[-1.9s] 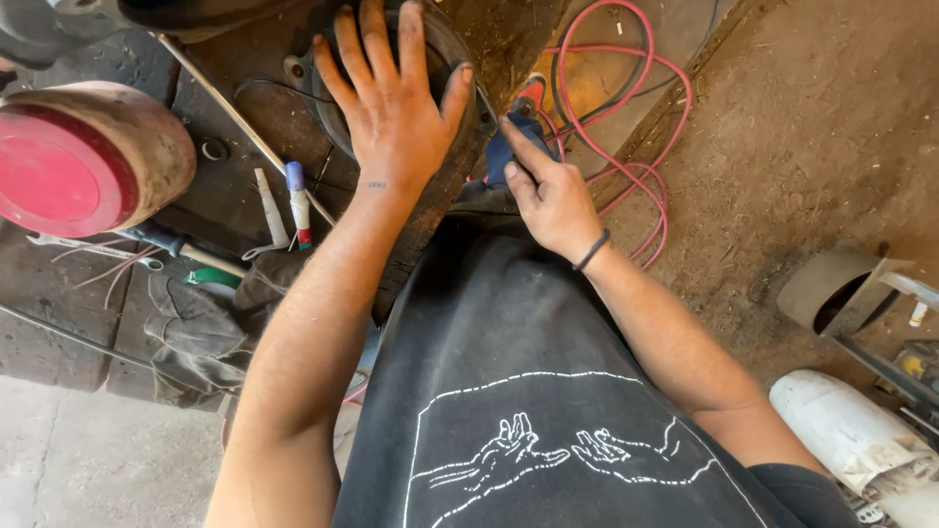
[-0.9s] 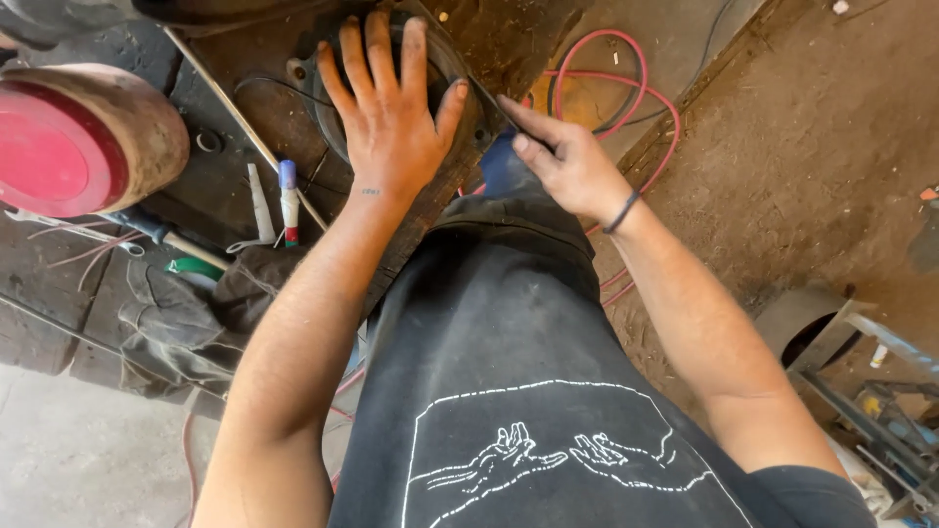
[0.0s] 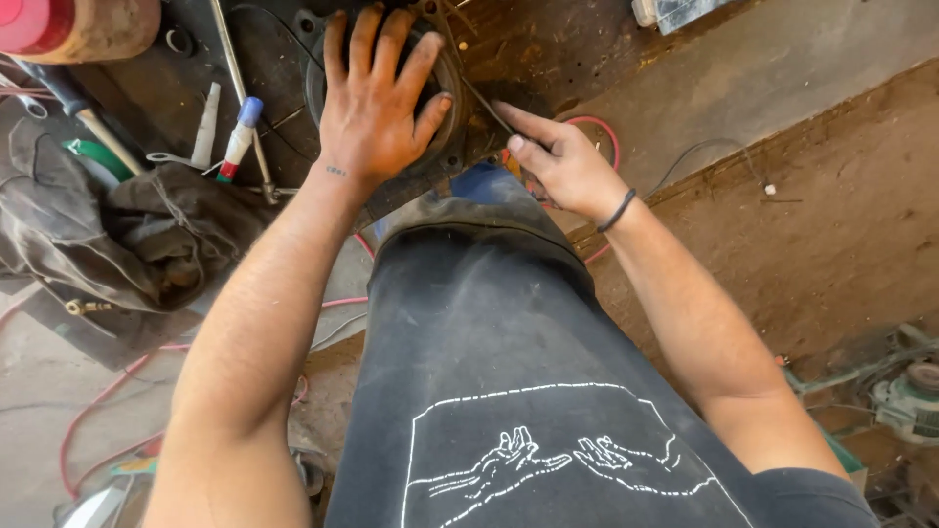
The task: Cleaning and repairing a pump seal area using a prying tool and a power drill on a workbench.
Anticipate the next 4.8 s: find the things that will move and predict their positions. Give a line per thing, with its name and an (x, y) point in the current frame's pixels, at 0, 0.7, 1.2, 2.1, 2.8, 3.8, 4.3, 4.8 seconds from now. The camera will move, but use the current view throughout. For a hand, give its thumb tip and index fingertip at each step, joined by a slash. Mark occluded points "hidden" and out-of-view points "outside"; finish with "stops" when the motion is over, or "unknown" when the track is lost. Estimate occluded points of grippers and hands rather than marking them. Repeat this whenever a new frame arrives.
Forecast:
round metal pump seal plate: (384, 91) (386, 94) (382, 84) (387, 91) (388, 83) (383, 76) (383, 76) (376, 62)
green-handled screwdriver: (506, 128) (506, 130) (499, 169) (488, 138) (485, 188) (543, 162) (495, 89) (460, 74)
black rubber O-ring: (267, 66) (267, 66) (267, 66) (267, 66) hidden (251, 87) outside (110, 222)
left hand: (451, 98)/(434, 37) (451, 97)/(437, 36) (451, 96)/(435, 34) (446, 87)/(430, 28) (445, 154)/(438, 23) (268, 145)/(254, 127) (45, 176)/(43, 168) (31, 200)/outside
right hand: (509, 139)/(497, 103) (504, 143)/(498, 103) (504, 188)/(496, 152) (487, 156)/(488, 111) (500, 218)/(487, 177) (517, 153)/(518, 162) (506, 121)/(520, 71) (333, 154)/(365, 133)

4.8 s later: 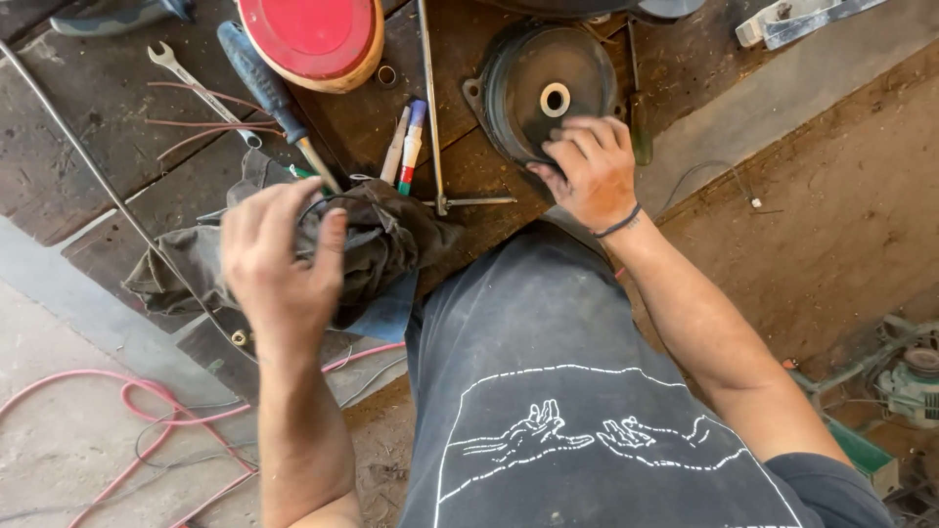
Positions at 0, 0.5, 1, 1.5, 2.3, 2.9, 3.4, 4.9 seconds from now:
round metal pump seal plate: (550, 92) (559, 140) (557, 151) (619, 204) (416, 477) (412, 448) (472, 327) (556, 305)
left hand: (339, 208)/(316, 179) (575, 199)/(534, 122) (529, 184)/(517, 187) (596, 257)/(591, 243) outside (346, 527)/outside (419, 376)/(414, 366) (542, 294)/(480, 303)
right hand: (526, 167)/(546, 149) (562, 207)/(584, 188) (634, 140)/(640, 137) (671, 167)/(613, 114) (412, 524)/(362, 478) (418, 469)/(372, 435) (490, 336)/(452, 291) (590, 328)/(608, 261)

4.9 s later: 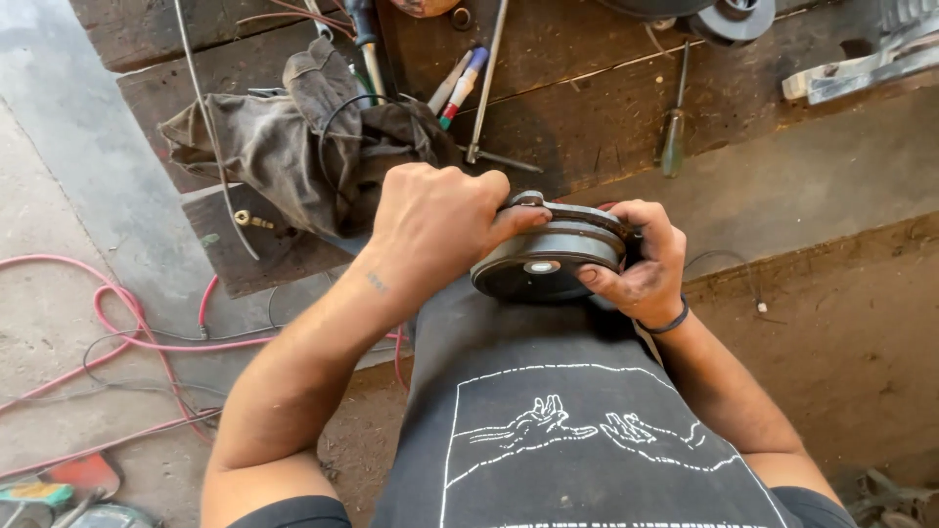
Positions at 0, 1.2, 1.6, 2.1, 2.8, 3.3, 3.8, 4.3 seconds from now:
round metal pump seal plate: (549, 252) (652, 236) (598, 242) (599, 230) (623, 246) (608, 211) (595, 218) (605, 240)
left hand: (539, 215)/(477, 214) (603, 219)/(619, 210) (610, 237)/(559, 228) (565, 215)/(582, 203) (575, 238)/(590, 216) (523, 216)/(533, 203) (565, 199)/(562, 207) (652, 256)/(642, 183)
right hand: (576, 270)/(610, 215) (660, 265)/(676, 216) (592, 280)/(608, 230) (603, 268)/(628, 223) (645, 278)/(666, 229) (704, 210)/(680, 188) (635, 204)/(637, 192) (606, 237)/(630, 227)

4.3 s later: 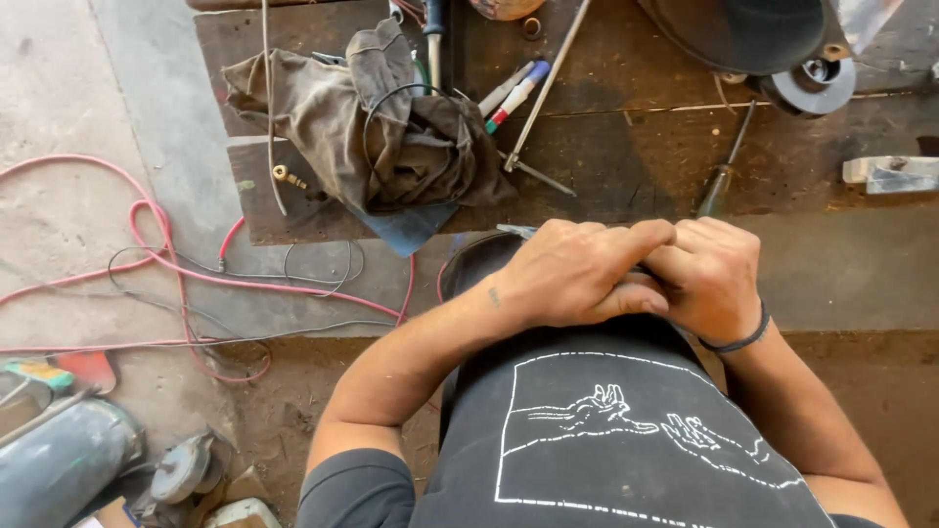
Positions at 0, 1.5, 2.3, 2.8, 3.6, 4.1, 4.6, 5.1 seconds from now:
round metal pump seal plate: (624, 276) (748, 224) outside outside outside (761, 415) (658, 475) (547, 447)
right hand: (625, 273)/(652, 268) (763, 264)/(735, 238) outside outside outside (830, 318)/(808, 302) (751, 249)/(747, 234) (531, 344)/(525, 332)

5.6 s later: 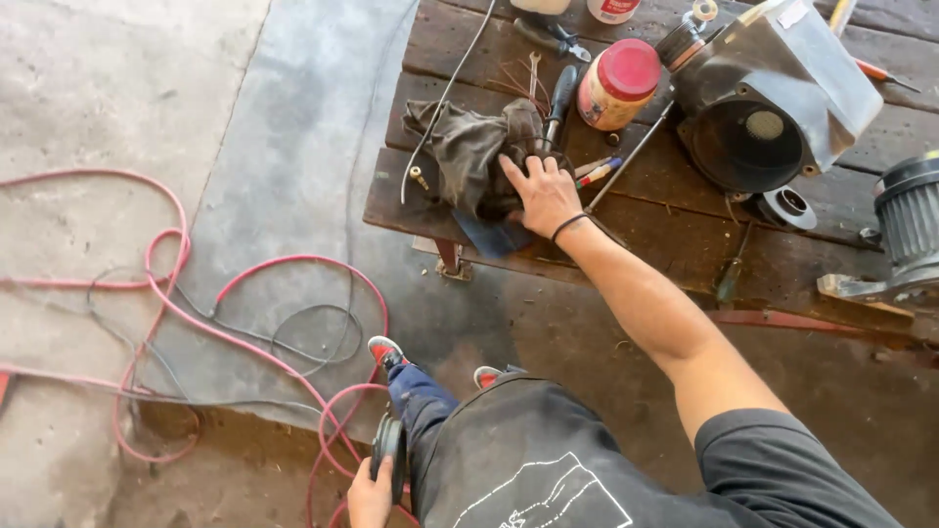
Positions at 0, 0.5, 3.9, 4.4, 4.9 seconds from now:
round metal pump seal plate: (389, 452) (283, 322) hidden hidden outside
dirty gray-brown rag: (481, 154) (572, 5) hidden hidden hidden
left hand: (388, 459)/(386, 469) (278, 332)/(274, 340) unknown
right hand: (510, 215)/(502, 156) (601, 58)/(600, 30) outside unknown

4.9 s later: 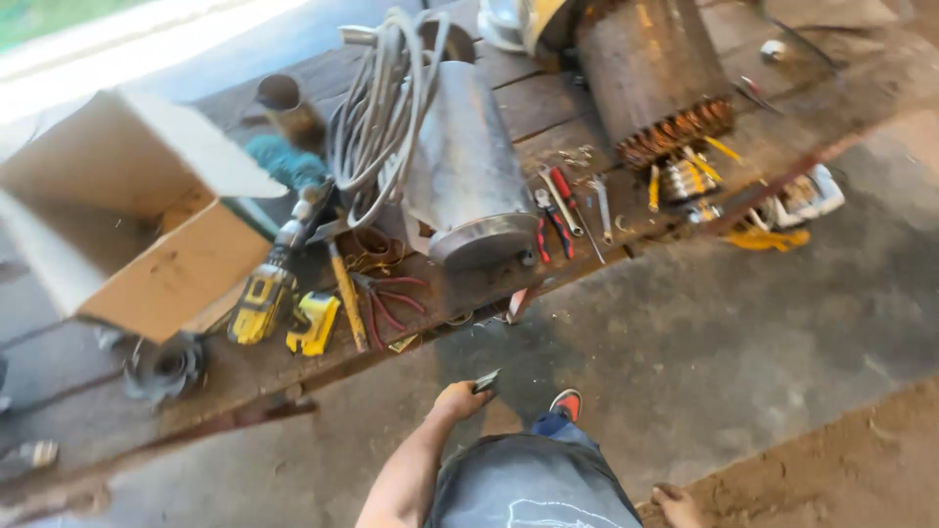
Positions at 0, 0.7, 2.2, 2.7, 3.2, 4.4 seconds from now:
round metal pump seal plate: (483, 383) (460, 475) (326, 441) (361, 511) (323, 460) (314, 446)
open cardboard box: (139, 213) (139, 213) hidden hidden (5, 190) (6, 209)
left hand: (494, 392)/(479, 398) (441, 450)/(450, 467) (319, 436)/(333, 446) (351, 502)/(367, 510) (319, 444)/(328, 448) (305, 438)/(317, 451)
right hand: (652, 486)/(649, 485) (475, 280)/(467, 279) unknown

